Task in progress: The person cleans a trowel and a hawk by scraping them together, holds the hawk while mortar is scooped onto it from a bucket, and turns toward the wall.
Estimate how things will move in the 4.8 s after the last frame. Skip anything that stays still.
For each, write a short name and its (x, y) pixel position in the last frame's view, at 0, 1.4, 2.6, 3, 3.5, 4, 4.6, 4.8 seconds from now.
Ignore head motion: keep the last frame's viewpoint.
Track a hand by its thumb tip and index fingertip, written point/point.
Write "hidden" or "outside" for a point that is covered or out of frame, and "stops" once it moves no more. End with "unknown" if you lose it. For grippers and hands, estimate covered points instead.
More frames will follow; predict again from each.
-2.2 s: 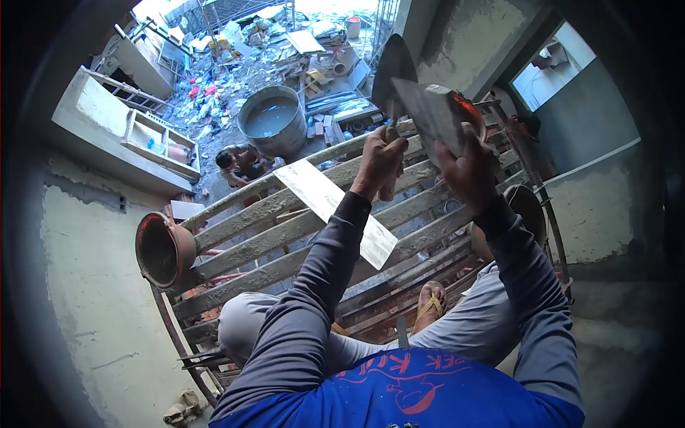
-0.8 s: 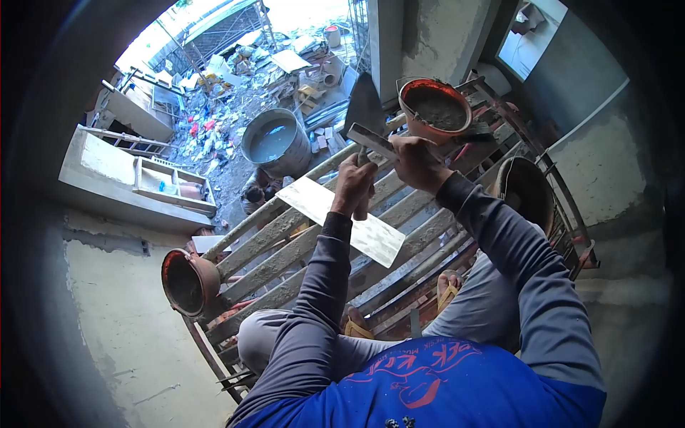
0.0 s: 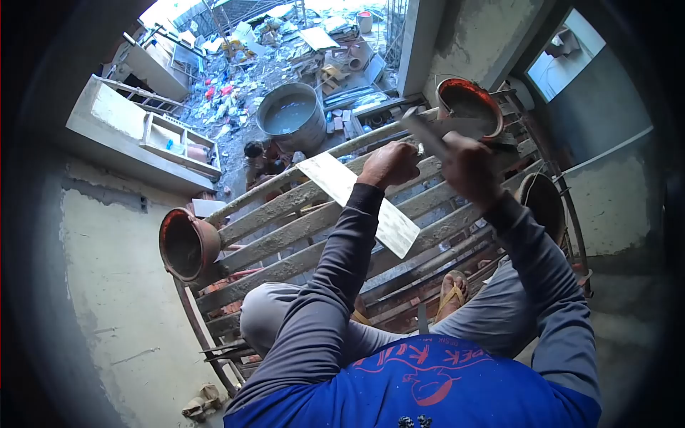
pointed trowel with wooden handle: (447, 128) (399, 84) (404, 81) (387, 77) (404, 78) (415, 80) (403, 82) (401, 80)
rectangular plastering hawk: (432, 138) (484, 125) (478, 125) (488, 125) (490, 126) (491, 124) (478, 137) (481, 131)
left hand: (410, 173)/(405, 165) (388, 111)/(414, 109) (399, 111)/(419, 114) (391, 101)/(404, 113) (410, 109)/(418, 107) (441, 131)/(430, 108) (409, 109)/(420, 108) (409, 107)/(420, 107)
right hand: (448, 153)/(448, 150) (491, 140)/(503, 121) (480, 146)/(492, 123) (492, 146)/(503, 132) (493, 145)/(508, 122) (497, 143)/(503, 125) (483, 148)/(497, 123) (485, 148)/(499, 121)

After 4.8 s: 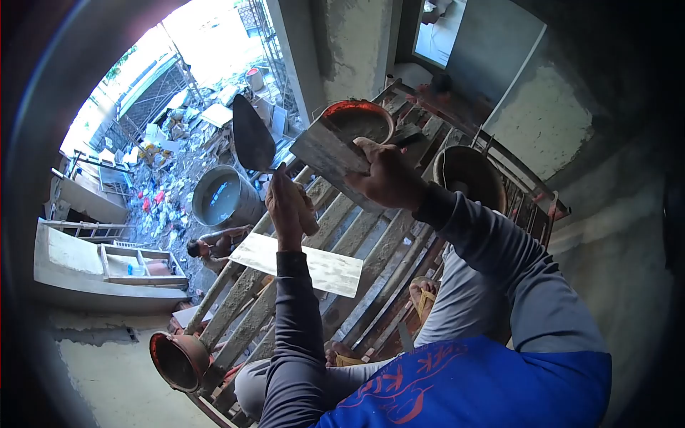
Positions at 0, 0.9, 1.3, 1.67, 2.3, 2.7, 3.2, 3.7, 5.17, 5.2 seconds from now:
pointed trowel with wooden handle: (259, 154) (243, 165) (240, 168) (239, 170) (241, 171) (243, 171) (244, 170) (244, 171) (232, 175) (231, 176)
rectangular plastering hawk: (340, 164) (353, 174) (351, 176) (351, 178) (351, 179) (351, 182) (350, 180) (349, 181) (341, 188) (341, 188)
left hand: (274, 176)/(289, 166) (266, 176)/(279, 168) (264, 178)/(275, 171) (263, 178)/(273, 171) (263, 179)/(275, 172) (266, 179)/(277, 172) (267, 179)/(277, 173) (267, 178)/(277, 172) (248, 184)/(264, 176) (248, 184)/(264, 176)
right hand: (350, 178)/(356, 141) (351, 180)/(351, 155) (350, 182)/(349, 156) (348, 183)/(347, 158) (346, 184)/(347, 159) (347, 185)/(346, 162) (346, 184)/(347, 162) (344, 186)/(344, 161) (346, 191)/(341, 155) (347, 191)/(341, 155)

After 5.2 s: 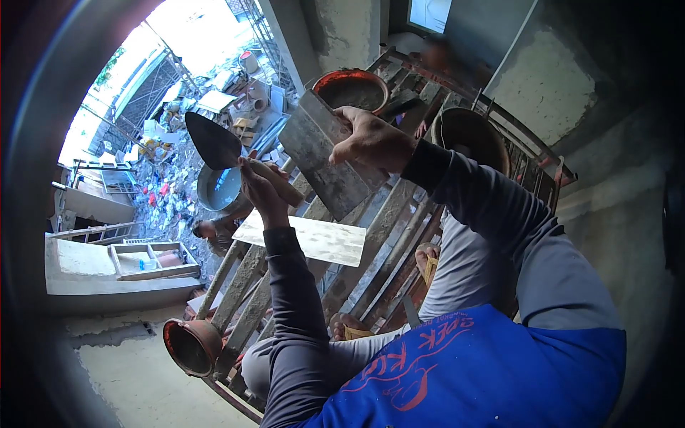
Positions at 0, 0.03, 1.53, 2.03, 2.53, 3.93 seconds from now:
pointed trowel with wooden handle: (224, 154) (223, 155) (260, 165) (263, 147) stops
rectangular plastering hawk: (331, 154) (331, 154) (273, 165) (277, 170) (276, 161) (270, 158)
left hand: (240, 161)/(257, 151) (240, 161)/(256, 151) (290, 188)/(284, 180) (291, 192)/(288, 185) (298, 190)/(294, 184) (294, 184)/(292, 182)
right hand: (335, 156)/(329, 122) (335, 156)/(329, 122) (304, 171)/(299, 155) (298, 173)/(284, 158) (305, 166)/(292, 147) (305, 160)/(295, 148)

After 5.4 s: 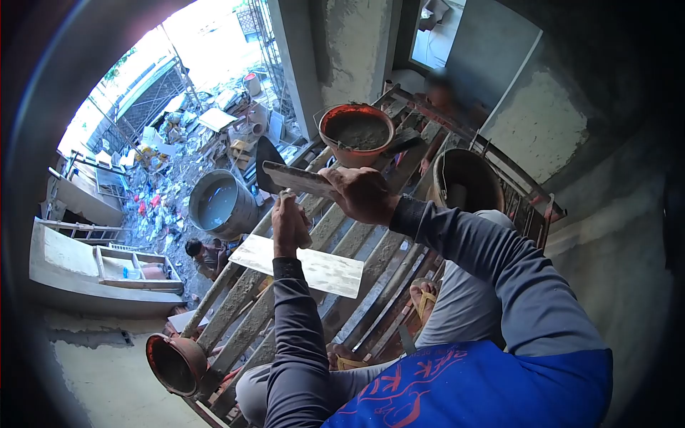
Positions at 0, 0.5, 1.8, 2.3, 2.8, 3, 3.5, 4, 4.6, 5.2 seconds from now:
pointed trowel with wooden handle: (269, 182) (268, 185) (266, 173) (271, 176) (278, 176) (281, 176) (295, 179) stops
rectangular plastering hawk: (305, 182) (309, 179) (314, 177) (317, 179) (316, 180) (317, 179) (303, 174) (296, 163) (292, 165) (300, 179)
left hand: (286, 192)/(296, 196) (281, 193)/(294, 198) (290, 191)/(289, 192) (287, 191)/(291, 192) (291, 189)/(296, 189) (293, 188)/(299, 189) (318, 205)/(309, 184) (319, 209)/(315, 180) (318, 204)/(315, 179) (308, 198)/(301, 189)
right hand: (332, 189)/(325, 174) (337, 189)/(331, 168) (341, 182)/(333, 161) (339, 182)/(334, 160) (339, 182)/(333, 159) (340, 182)/(334, 159) (332, 180)/(326, 160) (337, 173)/(324, 155) (334, 177)/(321, 158) (331, 184)/(325, 169)

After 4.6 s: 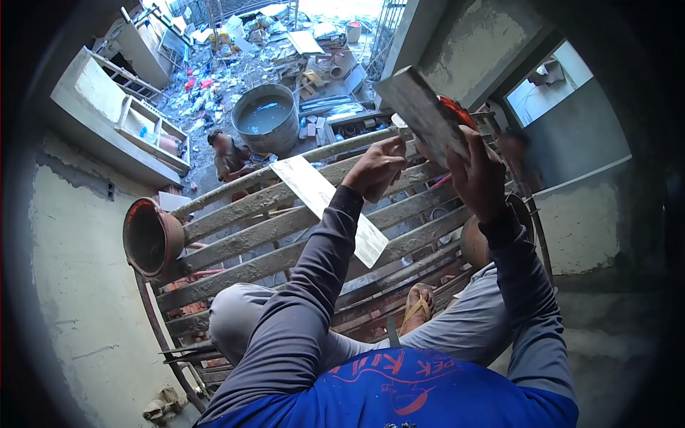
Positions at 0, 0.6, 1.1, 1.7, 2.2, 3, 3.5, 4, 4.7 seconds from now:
pointed trowel with wooden handle: (401, 124) (393, 128) (393, 125) (394, 124) (391, 94) (404, 128) (397, 128) (410, 140) (406, 121)
rectangular plastering hawk: (425, 118) (417, 134) (423, 120) (422, 115) (414, 129) (434, 115) (430, 127) (422, 124) (444, 121)
left hand: (407, 166)/(413, 143) (393, 154)/(390, 143) (396, 153)/(386, 131) (396, 151)/(387, 129) (396, 148)/(392, 124) (403, 153)/(392, 123) (399, 163)/(398, 160) (408, 166)/(409, 163) (415, 147)/(417, 142)
right hand: (453, 152)/(455, 130) (440, 156)/(445, 140) (445, 151)/(451, 133) (445, 150)/(451, 130) (438, 152)/(442, 136) (459, 154)/(463, 139) (458, 154)/(465, 142) (450, 155)/(456, 148) (465, 153)/(472, 146)

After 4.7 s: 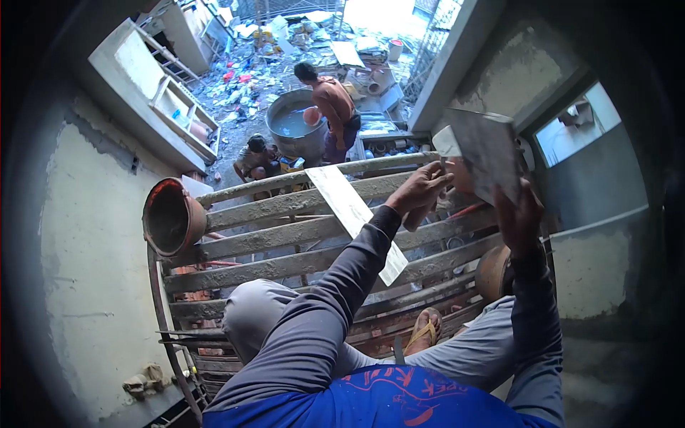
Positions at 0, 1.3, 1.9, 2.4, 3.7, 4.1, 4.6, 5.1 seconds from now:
pointed trowel with wooden handle: (446, 150) (442, 153) (431, 149) (437, 148) (424, 151) (447, 143) (437, 134) (423, 144)
rectangular plastering hawk: (485, 156) (503, 159) (508, 161) (502, 161) (516, 153) (494, 155) (454, 162) (457, 156)
left hand: (452, 176)/(454, 171) (446, 168)/(443, 171) (439, 164)/(437, 163) (443, 167)/(444, 166) (448, 200)/(440, 196) (448, 195)/(444, 188) (433, 193)/(431, 185) (424, 195)/(426, 189)
right hand: (499, 188)/(507, 183) (508, 197)/(518, 193) (512, 196)/(521, 192) (509, 195)/(517, 193) (523, 185)/(529, 179) (508, 189)/(512, 182) (477, 184)/(479, 176) (476, 181)/(480, 173)

